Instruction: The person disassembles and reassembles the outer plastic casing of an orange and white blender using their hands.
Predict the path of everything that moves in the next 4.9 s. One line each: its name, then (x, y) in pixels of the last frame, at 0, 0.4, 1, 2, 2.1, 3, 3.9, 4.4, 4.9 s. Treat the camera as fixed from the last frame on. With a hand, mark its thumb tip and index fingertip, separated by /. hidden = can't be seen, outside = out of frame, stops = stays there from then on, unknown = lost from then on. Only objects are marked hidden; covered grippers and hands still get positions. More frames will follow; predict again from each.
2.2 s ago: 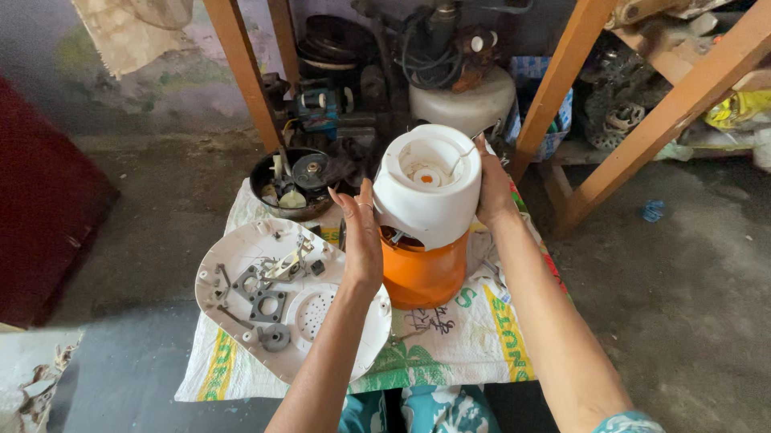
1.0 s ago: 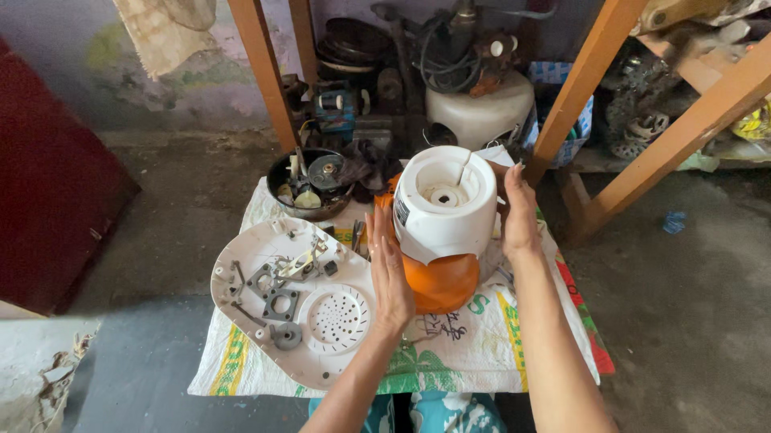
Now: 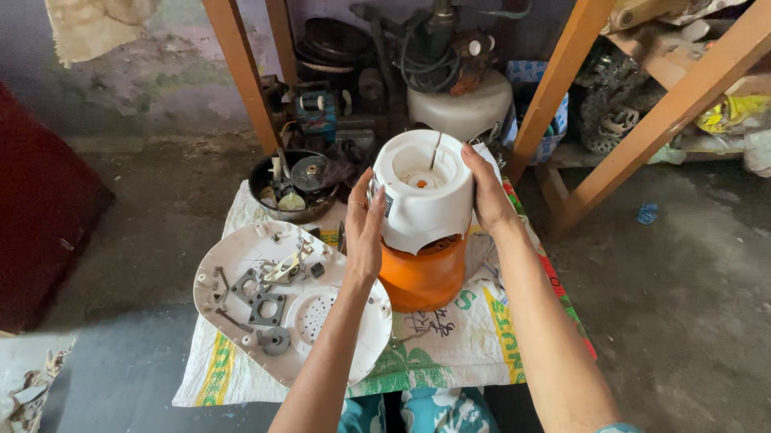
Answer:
left hand: (379, 191)/(370, 169) (406, 185)/(387, 158) (394, 160)/(405, 151) (366, 119)/(380, 137) (358, 140)/(371, 133) (384, 156)/(398, 139) (390, 145)/(405, 137) (372, 146)/(380, 135) (397, 141)/(401, 133)
right hand: (468, 148)/(441, 151) (467, 152)/(441, 145) (470, 155)/(453, 148) (468, 171)/(482, 154) (476, 169)/(475, 144) (445, 205)/(485, 162) (414, 228)/(479, 187) (516, 189)/(490, 171) (493, 205)/(483, 192)

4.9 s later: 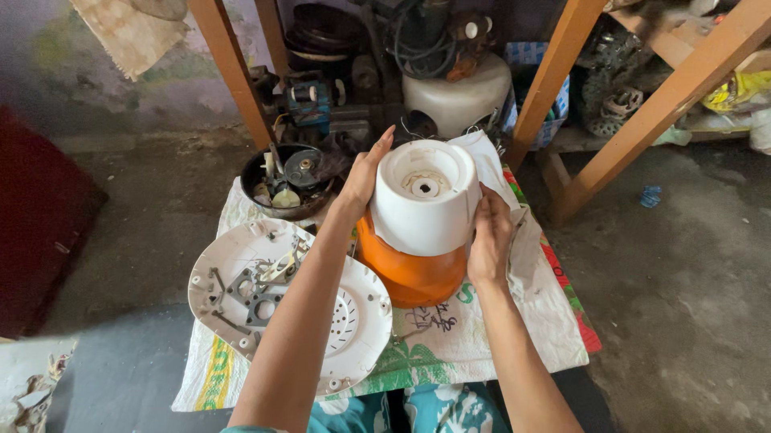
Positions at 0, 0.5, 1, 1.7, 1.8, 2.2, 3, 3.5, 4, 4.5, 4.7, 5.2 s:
left hand: (385, 137)/(390, 128) (374, 133)/(377, 122) (378, 138)/(382, 127) (368, 150)/(375, 137) (374, 151)/(382, 142) (383, 158)/(393, 152) (386, 164)/(396, 156) (382, 161)/(392, 161) (383, 159)/(383, 149) (467, 217)/(418, 150) (458, 214)/(423, 145) (475, 217)/(425, 126)
right hand: (486, 200)/(475, 187) (477, 196)/(464, 170) (479, 200)/(466, 185) (477, 197)/(467, 181) (491, 182)/(466, 174) (455, 165)/(442, 145) (463, 168)/(446, 155) (461, 168)/(443, 154) (495, 168)/(454, 163) (469, 233)/(461, 218) (466, 236)/(456, 221) (469, 235)/(455, 220)

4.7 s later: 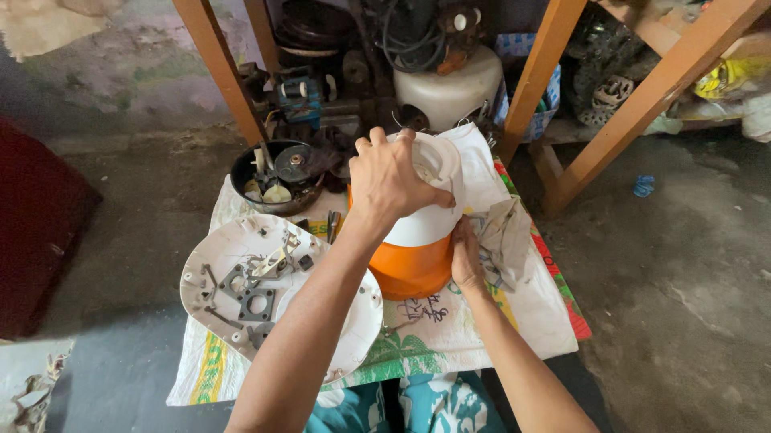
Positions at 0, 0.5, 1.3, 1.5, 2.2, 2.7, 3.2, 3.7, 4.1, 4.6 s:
white blender top casing: (417, 189) (414, 194) (414, 191) (414, 190) (408, 192) (414, 186) (393, 188) (398, 193) stops
left hand: (446, 205)/(409, 137) (463, 207)/(411, 117) (449, 203)/(420, 134) (455, 205)/(426, 136) (335, 175)/(343, 154) (321, 187)/(356, 175) (322, 194)/(354, 183) (333, 192)/(357, 186) (338, 191)/(350, 182) (345, 190)/(360, 189)
right hand: (458, 227)/(448, 212) (461, 226)/(447, 211) (459, 226)/(448, 212) (462, 226)/(452, 212) (445, 208)/(479, 151) (410, 216)/(432, 184) (382, 220)/(406, 183) (386, 227)/(410, 192) (384, 222)/(405, 189) (385, 228)/(412, 196)

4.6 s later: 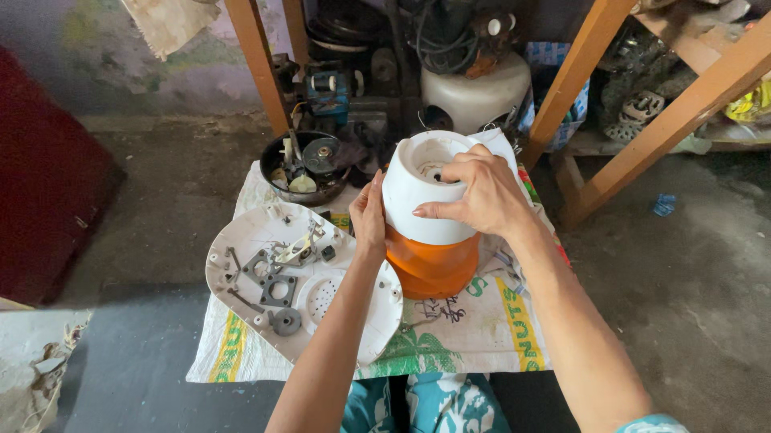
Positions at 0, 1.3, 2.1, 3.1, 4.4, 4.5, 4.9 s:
left hand: (377, 180)/(391, 180) (375, 163)/(391, 168) (378, 167)/(385, 162) (373, 170)/(384, 167) (387, 154)/(397, 162) (388, 154)/(400, 166) (377, 168)/(390, 167)
right hand: (420, 219)/(449, 190) (436, 212)/(441, 180) (497, 168)/(476, 159) (500, 173)/(475, 175) (506, 146)/(477, 146) (498, 149)/(476, 152) (489, 154)/(468, 155)

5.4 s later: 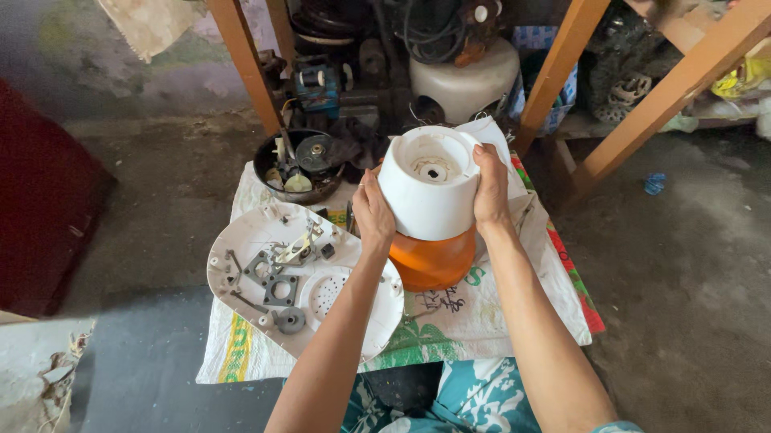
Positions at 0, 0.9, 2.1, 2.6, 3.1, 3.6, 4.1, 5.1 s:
white blender top casing: (431, 182) (428, 183) (433, 184) (431, 181) (432, 184) (426, 182) (476, 132) (504, 166)
orange blender body: (431, 260) (431, 260) (431, 260) (431, 260) (431, 260) (417, 257) (446, 220) (403, 222)
left hand: (368, 172)/(385, 165) (364, 177)/(383, 171) (401, 142)/(414, 134) (397, 147)/(409, 132) (399, 145)/(411, 135) (367, 152)/(370, 140) (400, 140)/(411, 129) (491, 222)/(432, 199)
right hand: (483, 148)/(464, 149) (479, 148)/(461, 148) (468, 150)/(448, 133) (469, 151)/(450, 134) (472, 149)/(451, 134) (489, 195)/(476, 175) (552, 124)/(521, 107) (536, 130)/(504, 131)

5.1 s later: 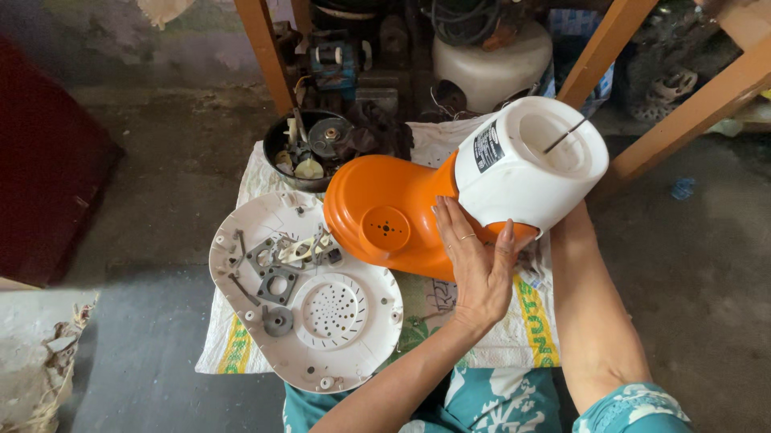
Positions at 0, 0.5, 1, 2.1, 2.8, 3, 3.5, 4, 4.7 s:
white blender top casing: (528, 166) (521, 168) (520, 174) (536, 160) (469, 157) (471, 156) (464, 159) (460, 150) (458, 155)
orange blender body: (412, 219) (421, 223) (417, 224) (426, 226) (438, 274) (437, 273) (440, 285) stops
white oval base plate holding small parts: (306, 290) (302, 291) (277, 292) (283, 297) stops
left hand: (512, 230)/(446, 198) (406, 339)/(392, 284) (354, 358)/(358, 318) (388, 212)/(331, 189) (494, 388)/(426, 333) (485, 396)/(428, 335) (470, 231)/(383, 188) stops
right hand: (566, 127)/(528, 126) (561, 142)/(560, 118) (565, 163)/(548, 139) (594, 158)/(564, 142) (502, 111)/(469, 125) (526, 124)/(489, 136) (454, 190)/(485, 161) (454, 183)/(486, 158) (452, 187)/(478, 160)

